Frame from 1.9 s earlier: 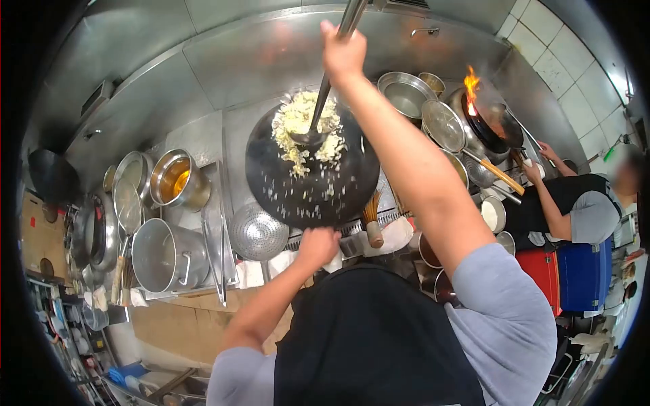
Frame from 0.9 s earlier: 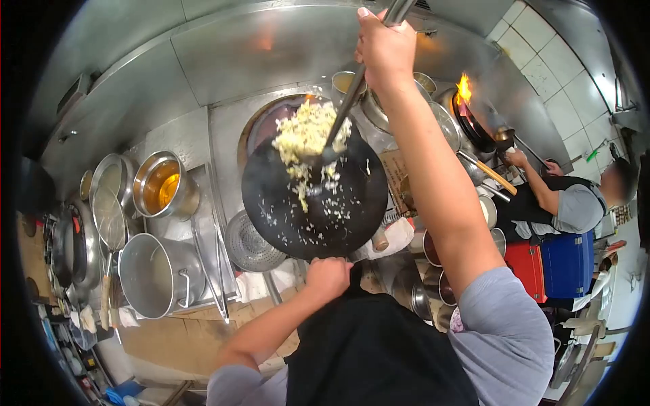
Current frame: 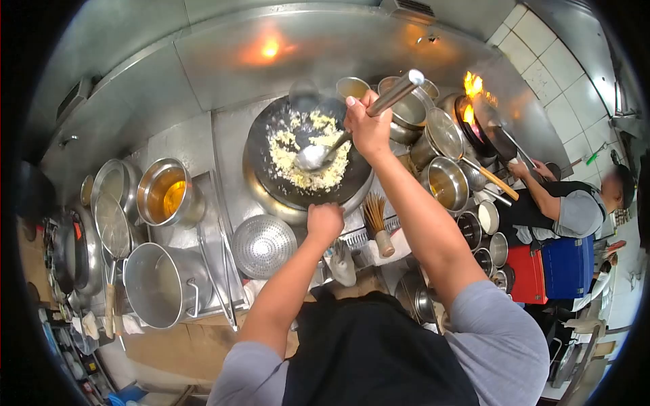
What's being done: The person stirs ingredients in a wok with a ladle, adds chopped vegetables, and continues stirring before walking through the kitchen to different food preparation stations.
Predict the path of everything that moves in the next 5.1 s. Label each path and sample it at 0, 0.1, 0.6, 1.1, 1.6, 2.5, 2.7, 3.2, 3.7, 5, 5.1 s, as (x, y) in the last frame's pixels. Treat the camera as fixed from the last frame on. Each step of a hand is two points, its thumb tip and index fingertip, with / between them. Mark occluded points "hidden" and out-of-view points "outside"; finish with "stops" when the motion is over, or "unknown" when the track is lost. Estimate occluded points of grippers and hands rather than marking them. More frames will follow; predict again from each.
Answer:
black wok: (309, 152) (307, 154) (313, 173) (322, 201) (319, 184) (311, 149) stops
long steel ladle: (348, 132) (350, 146) (360, 138) (372, 108) (379, 110) (364, 201) stops
small steel vegetable bowl: hidden hidden hidden hidden hidden hidden hidden outside outside (333, 133) (335, 136)
shredded green vegetables: hidden hidden hidden hidden hidden hidden hidden outside outside (324, 158) (316, 167)
left hand: (342, 209)/(336, 212) (340, 209)/(334, 214) (349, 230)/(337, 236) (357, 276)/(347, 278) (347, 265)/(341, 267) (344, 240)/(338, 225) (331, 290)/(327, 276) (439, 370)/(443, 365) (419, 405)/(422, 402) (305, 145)/(306, 139) (309, 155)/(308, 150)
right hand: (346, 99)/(362, 115) (335, 129)/(352, 141) (354, 70)/(369, 80) (376, 36)/(390, 53) (384, 47)/(395, 63) (368, 237)/(378, 227) (387, 326)/(387, 328) outside/(417, 403) outside (394, 354)/(401, 353) (394, 366)/(398, 366)

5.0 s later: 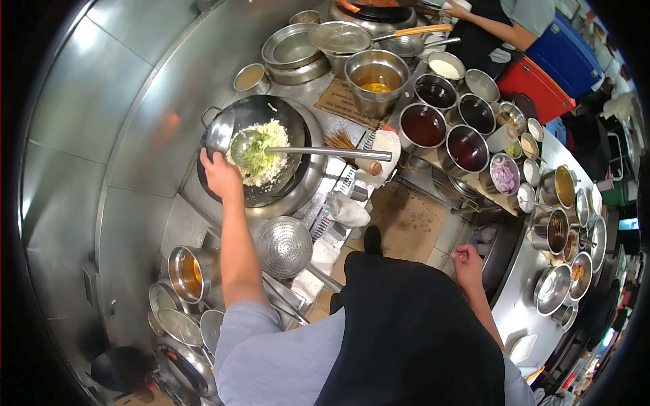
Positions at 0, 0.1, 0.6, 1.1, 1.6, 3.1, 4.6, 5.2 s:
black wok: (252, 150) (252, 150) (252, 150) (252, 150) (252, 150) (281, 171) (260, 163) (250, 155)
long steel ladle: (313, 151) (313, 151) (313, 151) (313, 151) (313, 151) (242, 110) (229, 120) (234, 112)
small steel vegetable bowl: (223, 136) (236, 133) (498, 268) (505, 354) hidden hidden hidden hidden
shredded green vegetables: (254, 150) (262, 159) (262, 159) (262, 159) (262, 159) (280, 171) hidden hidden
small white dish: (523, 348) (523, 348) (523, 348) (529, 343) (519, 325) hidden hidden hidden
left hand: (225, 159)/(222, 155) (240, 161)/(238, 157) (458, 254)/(459, 250) (486, 329)/(486, 326) (416, 271)/(413, 264) (330, 166)/(326, 177) (311, 168)/(308, 175) (299, 167)/(296, 172)
right hand: (451, 257)/(457, 251) (463, 266)/(468, 264) (482, 322)/(486, 321) (514, 355)/(519, 345) (516, 349)/(514, 338) (178, 95)/(197, 91) (180, 108)/(193, 110) (208, 106)/(224, 103)

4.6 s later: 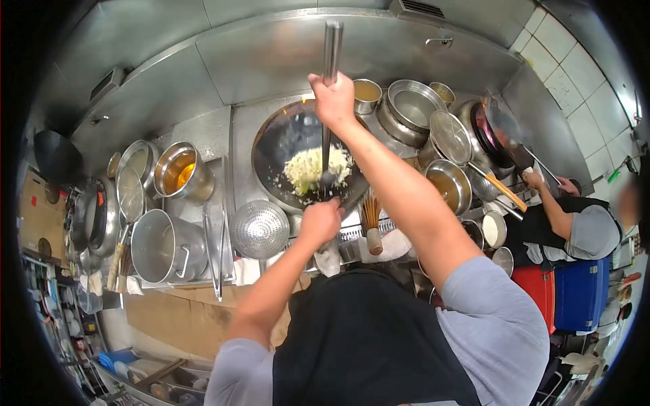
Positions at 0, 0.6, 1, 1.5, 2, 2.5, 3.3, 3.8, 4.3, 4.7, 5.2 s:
black wok: (310, 160) (307, 143) (309, 144) (307, 145) (308, 146) (310, 147) (320, 182) (320, 177) (317, 175) (315, 161) (309, 145)
long steel ladle: (328, 117) (331, 109) (364, 94) (362, 97) (359, 105) (360, 107) (346, 95) (344, 93) (343, 97) (344, 99) (350, 132)
left hand: (341, 210)/(334, 212) (333, 198)/(327, 198) (333, 195)/(327, 197) (334, 197)/(329, 197) (335, 198)/(329, 198) (336, 196)/(330, 198) (349, 248)/(341, 250) (346, 247)/(338, 248) (343, 243)/(334, 244) (338, 228)/(330, 228) (333, 199)/(327, 199)
right hand: (311, 74)/(317, 86) (327, 92)/(339, 105) (377, 60)/(380, 76) (381, 68)/(382, 80) (387, 75)/(386, 87) (375, 70)/(382, 82) (327, 42)/(335, 58) (330, 29)/(341, 46) (323, 39)/(333, 50) (332, 60)/(338, 66) (336, 128)/(351, 134)

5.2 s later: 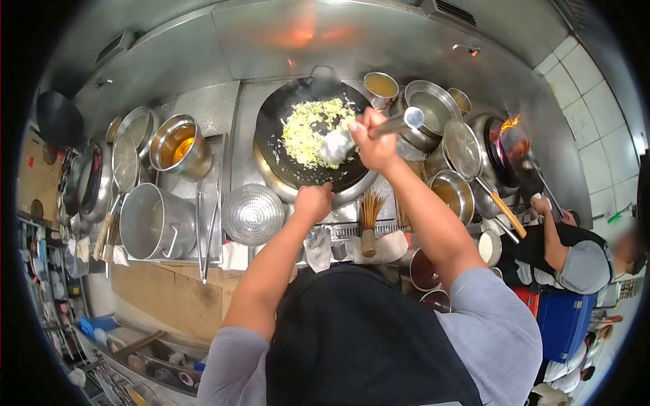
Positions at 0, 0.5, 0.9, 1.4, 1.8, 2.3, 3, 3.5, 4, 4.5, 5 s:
black wok: (316, 135) (313, 136) (313, 136) (314, 137) (318, 135) (323, 164) (323, 166) (322, 175) (320, 149) (316, 134) (315, 135)
long steel ladle: (366, 135) (339, 127) (343, 121) (357, 122) (396, 91) (362, 122) (371, 92) (365, 92) (364, 100) (366, 137) (342, 133)
left hand: (333, 196)/(327, 195) (333, 194)/(329, 193) (335, 193)/(330, 193) (336, 195)/(330, 194) (337, 193)/(331, 192) (349, 218)/(342, 217) (338, 245)/(331, 244) (339, 253)/(330, 253) (333, 222)/(327, 222) (333, 196)/(328, 195) (333, 195)/(329, 196)
right hand: (349, 124)/(364, 134) (330, 110)/(347, 124) (346, 107)/(353, 119) (371, 102)/(374, 116) (405, 61)/(407, 75) (350, 81)/(357, 85) (372, 44)/(376, 68) (370, 35)/(377, 57) (359, 57)/(363, 74) (353, 127)/(368, 140) (334, 120)/(347, 133)

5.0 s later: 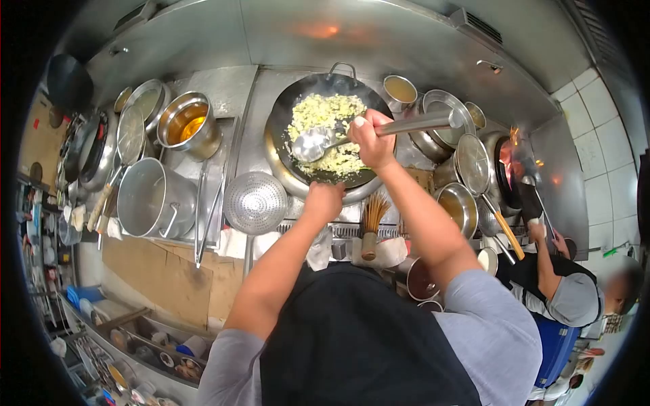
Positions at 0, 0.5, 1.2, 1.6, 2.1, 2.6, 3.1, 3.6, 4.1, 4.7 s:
black wok: (331, 131) (333, 129) (334, 131) (334, 178) (333, 186) (336, 175) (332, 151) (334, 146) (333, 131) (333, 131)
long steel ladle: (364, 133) (362, 125) (410, 103) (400, 139) (418, 125) (405, 126) (378, 121) (372, 117) (409, 126) (381, 124)
left hand: (341, 194)/(338, 194) (344, 193)/(339, 192) (346, 194)/(341, 194) (356, 228)/(349, 226) (352, 257)/(343, 256) (354, 241)/(346, 238) (349, 214)/(342, 213) (346, 217)/(338, 216) (342, 194)/(336, 191) (345, 193)/(339, 190)
right hand: (357, 119)/(368, 134) (359, 107)/(367, 125) (425, 69)/(421, 81) (394, 81)/(410, 101) (423, 58)/(429, 93) (413, 56)/(422, 87) (372, 66)/(375, 89) (368, 76)/(372, 97) (418, 88)/(425, 116) (383, 111)/(384, 125)

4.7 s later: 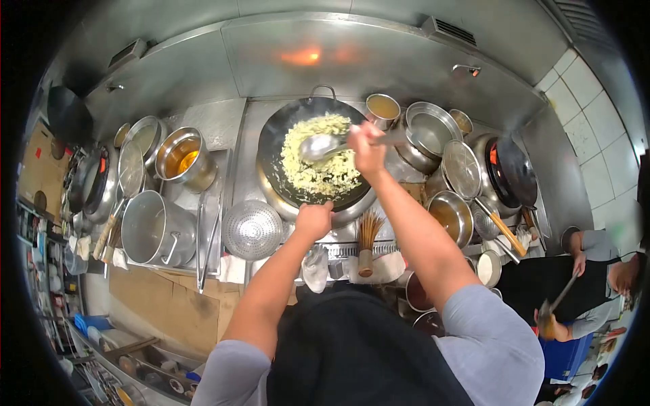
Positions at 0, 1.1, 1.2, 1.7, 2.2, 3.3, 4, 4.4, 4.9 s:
long steel ladle: (355, 142) (342, 141) (347, 151) (340, 144) (336, 142) (348, 147) (364, 130) (349, 134) (344, 162)
white folded cloth: (315, 268) (315, 268) (315, 268) (315, 268) (315, 268) (315, 268) (315, 266) (288, 250) (294, 246)
left hand: (334, 213)/(328, 211) (334, 214)/(329, 213) (335, 214)/(329, 213) (334, 214)/(329, 213) (334, 214)/(330, 213) (334, 216)/(328, 207) (323, 272)/(309, 249) (277, 243)/(292, 237) (280, 234)/(298, 232)
right hand: (356, 129)/(359, 142) (340, 125)/(350, 139) (334, 134)/(349, 146) (333, 122)/(349, 138) (328, 126)/(340, 141) (329, 130)/(344, 145) (383, 105)/(387, 118) (326, 110)/(341, 124) (348, 145)/(357, 156)

